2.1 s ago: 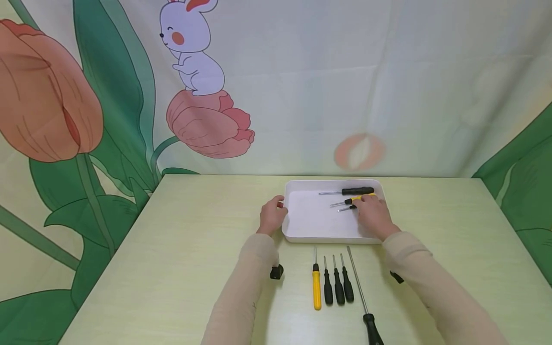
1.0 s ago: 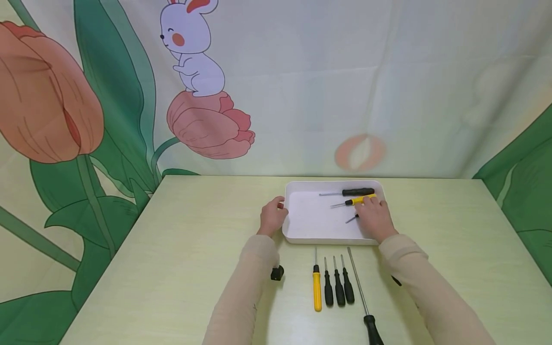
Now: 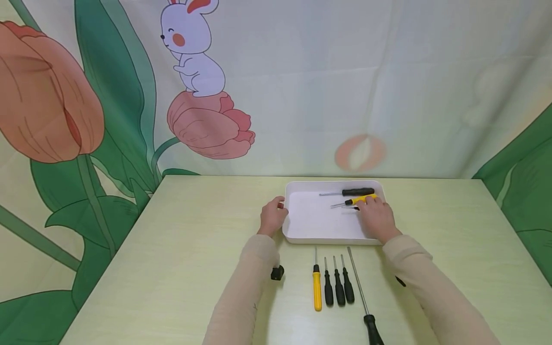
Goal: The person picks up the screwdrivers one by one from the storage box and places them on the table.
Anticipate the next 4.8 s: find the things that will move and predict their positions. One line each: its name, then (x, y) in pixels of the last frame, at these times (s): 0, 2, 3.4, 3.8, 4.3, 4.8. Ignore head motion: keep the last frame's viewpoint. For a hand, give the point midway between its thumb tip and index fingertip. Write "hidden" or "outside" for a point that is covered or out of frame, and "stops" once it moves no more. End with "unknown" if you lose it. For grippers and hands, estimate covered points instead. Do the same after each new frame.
small black-handled screwdriver: (356, 209) (364, 207) (362, 228) (365, 241) (365, 257) (366, 268)
right hand: (346, 204) (347, 198) (346, 217) (347, 228) (347, 242) (349, 251)

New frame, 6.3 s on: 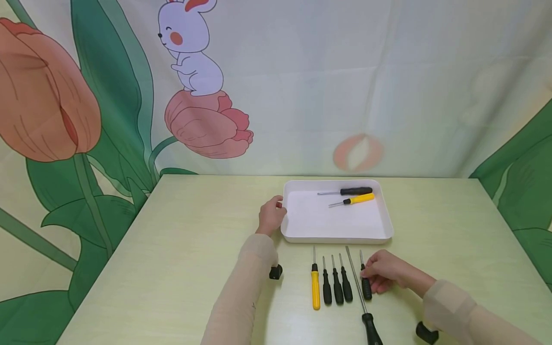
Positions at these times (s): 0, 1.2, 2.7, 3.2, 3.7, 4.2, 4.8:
right hand: (347, 264) (347, 265) (350, 254) (347, 239) (343, 215) (342, 204) (343, 199)

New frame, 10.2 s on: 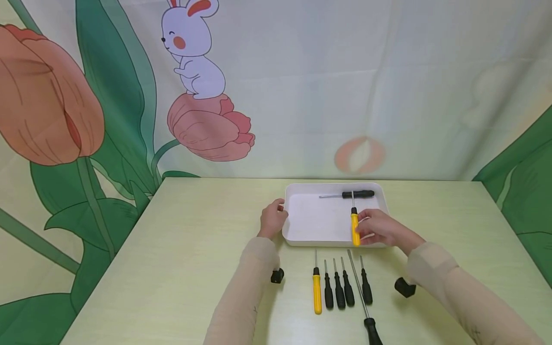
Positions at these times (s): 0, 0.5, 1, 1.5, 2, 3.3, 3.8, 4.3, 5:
yellow-handled screwdriver: (355, 222) (359, 235) (363, 248) (369, 259) (376, 275) (379, 285) stops
right hand: (340, 220) (343, 229) (348, 242) (352, 251) (358, 263) (362, 275) stops

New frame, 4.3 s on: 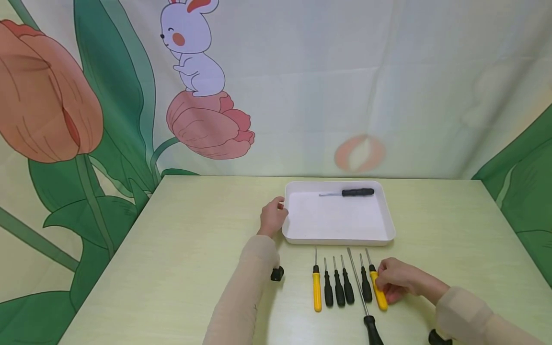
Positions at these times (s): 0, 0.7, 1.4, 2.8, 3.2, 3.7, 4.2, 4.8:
right hand: (360, 271) (360, 272) (363, 258) (348, 198) (342, 195) (339, 196) stops

